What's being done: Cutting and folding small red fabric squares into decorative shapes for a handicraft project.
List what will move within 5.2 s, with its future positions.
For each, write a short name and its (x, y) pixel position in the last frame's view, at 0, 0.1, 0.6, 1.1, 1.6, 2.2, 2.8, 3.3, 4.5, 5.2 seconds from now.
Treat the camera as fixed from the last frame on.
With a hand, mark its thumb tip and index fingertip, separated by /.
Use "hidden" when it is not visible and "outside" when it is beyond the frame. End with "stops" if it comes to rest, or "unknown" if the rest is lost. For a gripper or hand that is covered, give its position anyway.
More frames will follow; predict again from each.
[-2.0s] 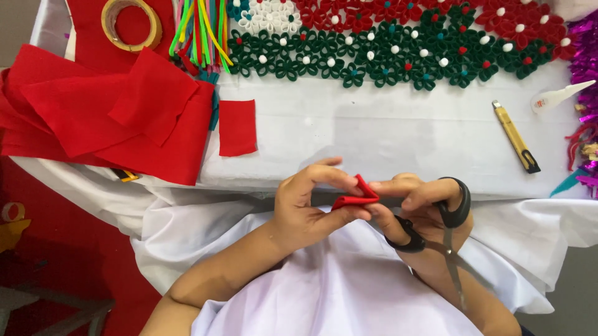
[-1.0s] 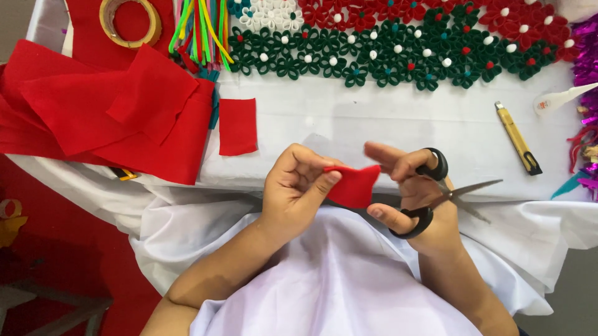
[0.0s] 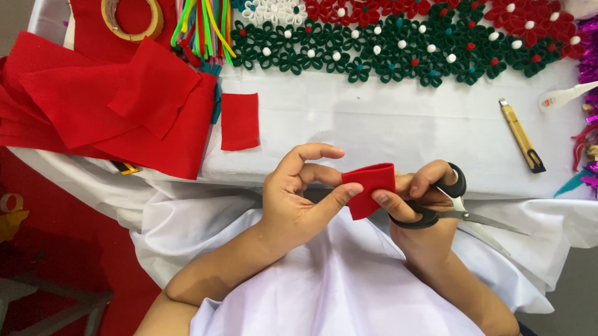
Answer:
black-handled scissors: (450, 207) (449, 207) (455, 206) (394, 225) (386, 242) (400, 218) (403, 224) (402, 229) (406, 238) (421, 155)
folded red fabric square: (370, 189) (368, 188) (376, 194) (326, 143) (344, 155) (348, 146) (365, 171) (365, 171) (383, 204) (341, 156)
left hand: (353, 187)/(337, 154) (354, 187)/(337, 157) (366, 198)/(364, 203) (324, 167)/(320, 138) (335, 168)/(340, 147) (342, 169)/(342, 138) (357, 195)/(361, 166) (356, 195)/(360, 166) (370, 222)/(379, 195) (334, 163)/(337, 146)
right hand: (372, 191)/(414, 195) (372, 192)/(413, 195) (390, 179)/(428, 194) (406, 258)/(357, 235) (422, 273)/(365, 300) (449, 232)/(389, 294) (442, 246)/(391, 284) (443, 259)/(389, 280) (448, 267)/(400, 282) (416, 172)/(425, 165)

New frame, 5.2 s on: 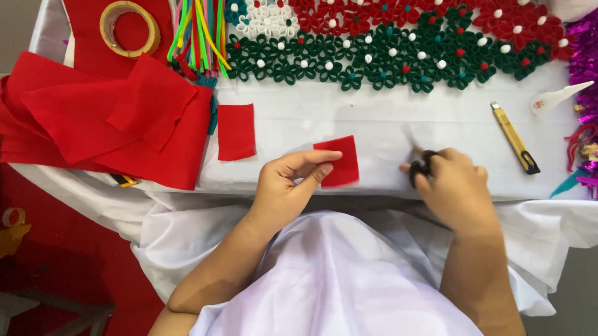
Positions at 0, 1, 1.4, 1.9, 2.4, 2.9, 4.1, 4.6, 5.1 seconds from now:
black-handled scissors: (419, 159) (419, 180) (431, 177) (418, 161) (433, 182) (417, 201) (442, 176) (422, 175) (416, 180)
folded red fabric square: (338, 161) (366, 183) (366, 179) (342, 166) (342, 167) (354, 181) (351, 180) (362, 188) (359, 186)
left hand: (332, 169)/(334, 152) (295, 143)/(266, 111) (353, 188)/(349, 160) (324, 160)/(324, 149) (336, 171)/(338, 154) (356, 189)/(352, 168) (353, 182)/(353, 186) (357, 185)/(361, 183) (356, 183)/(358, 176)
right hand: (414, 175)/(423, 169) (365, 193)/(374, 181) (368, 184)/(380, 186) (385, 174)/(388, 145) (420, 201)/(439, 191) (363, 209)/(373, 188) (397, 193)/(392, 181) (372, 191)/(380, 186) (367, 193)/(376, 185)

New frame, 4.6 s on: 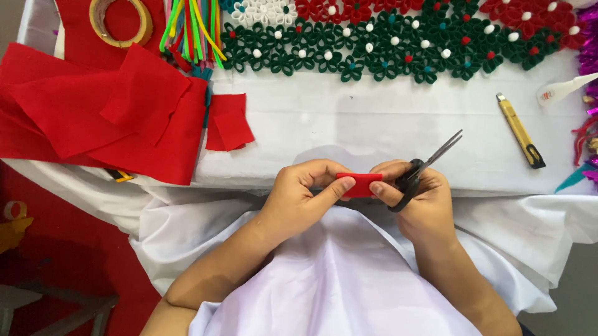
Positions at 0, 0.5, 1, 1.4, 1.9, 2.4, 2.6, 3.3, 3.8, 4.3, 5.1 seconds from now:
black-handled scissors: (421, 170) (416, 175) (428, 194) (441, 225) (427, 199) (425, 184) (421, 182) (378, 230) (405, 185) (416, 187) (438, 190)
folded red fabric square: (359, 184) (356, 182) (364, 190) (359, 202) (358, 193) (351, 178) (348, 184) (356, 248) (330, 172) (355, 191) (366, 208)
left hand: (353, 181)/(358, 179) (353, 178)/(354, 171) (347, 187)/(356, 186) (365, 211)/(347, 200) (358, 197)/(357, 174) (344, 176)/(338, 163) (351, 186)/(343, 161) (356, 239)/(362, 231) (327, 168)/(317, 142) (350, 191)/(330, 161) (360, 205)/(339, 176)
right hand: (370, 186)/(378, 181) (364, 188)/(374, 180) (377, 199)/(383, 195) (380, 220)/(375, 216) (369, 203)/(381, 192) (373, 198)/(366, 175) (366, 186)/(366, 183) (355, 251)/(357, 234) (388, 227)/(370, 193) (362, 201)/(398, 179) (380, 195)/(415, 179)

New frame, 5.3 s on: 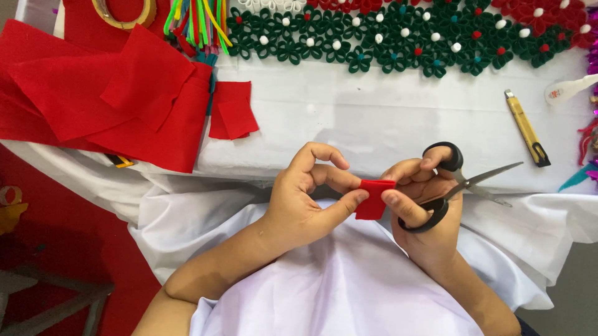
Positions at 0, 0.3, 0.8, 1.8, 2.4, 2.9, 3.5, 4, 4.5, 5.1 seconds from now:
black-handled scissors: (451, 186) (454, 189) (449, 199) (435, 226) (441, 233) (442, 227) (442, 223) (447, 223) (453, 226) (408, 132)
folded red fabric square: (374, 198) (375, 190) (366, 193) (365, 196) (361, 195) (362, 196) (360, 204) (372, 205) (373, 198) (329, 130)
left hand: (362, 193)/(342, 169) (365, 195)/(353, 190) (359, 193)/(336, 176) (367, 213)/(357, 186) (360, 200)/(361, 175) (352, 189)/(341, 175) (367, 207)/(356, 175) (367, 210)/(357, 190) (362, 203)/(362, 200) (323, 137)/(322, 132)
right hand: (389, 190)/(427, 174) (384, 188)/(431, 170) (378, 194)/(431, 179) (355, 233)/(409, 193) (363, 222)/(412, 202) (365, 216)/(419, 197) (372, 207)/(418, 195) (373, 210)/(418, 194) (377, 209)/(427, 200) (381, 167)/(411, 102)

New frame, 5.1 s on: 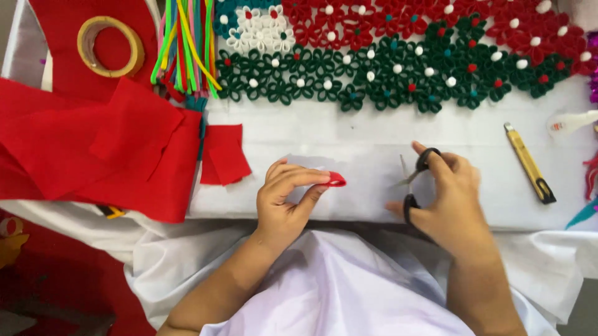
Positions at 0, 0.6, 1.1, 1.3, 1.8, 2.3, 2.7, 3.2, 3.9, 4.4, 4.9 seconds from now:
black-handled scissors: (414, 182) (405, 149) (407, 138) stops
folded red fabric square: (333, 179) (321, 168) (327, 175) (328, 176) (328, 176) (315, 170) (312, 154) (305, 153) (296, 153) (289, 154) (288, 156)
green felt flower with white center: (327, 85) (327, 85) (327, 85) (335, 88) (342, 95) (343, 94) (320, 130) (319, 141) (314, 138) (309, 143) (308, 144)
left hand: (328, 185)/(326, 181) (316, 165)/(314, 162) (321, 172)/(320, 168) (322, 172)/(321, 170) (322, 172)/(321, 169) (307, 164)/(307, 160) (305, 155)/(302, 150) (299, 154)/(297, 143) (291, 148)/(296, 143) (280, 148)/(286, 142) (279, 154)/(283, 148)
right hand: (386, 210)/(414, 145) (407, 149)/(416, 125) (332, 103)/(338, 76) (332, 102)/(339, 78) (333, 95)/(338, 85) (344, 94)/(343, 81) (324, 135)/(315, 121) (323, 149)/(308, 131) (309, 152)/(305, 130) (312, 149)/(310, 135) (310, 154)/(310, 132)

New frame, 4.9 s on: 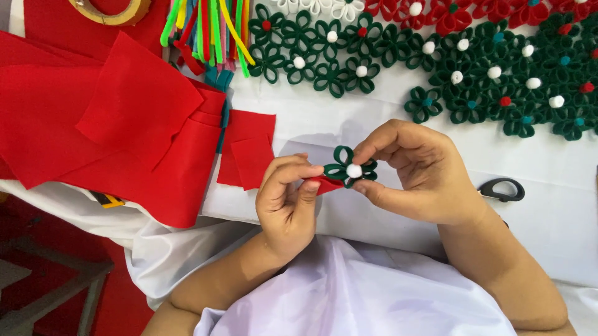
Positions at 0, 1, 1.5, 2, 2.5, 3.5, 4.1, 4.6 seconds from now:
green felt flower with white center: (352, 169) (353, 167) (348, 170) (346, 178) stops
left hand: (312, 181)/(318, 171) (322, 183)/(324, 182) (317, 182)/(320, 181) (316, 184)/(315, 181) (318, 186)/(292, 182) stops
right hand: (355, 188)/(360, 159) (341, 196)/(349, 160) (346, 189)/(360, 185) (333, 205)/(357, 187) (339, 194)/(358, 190) stops

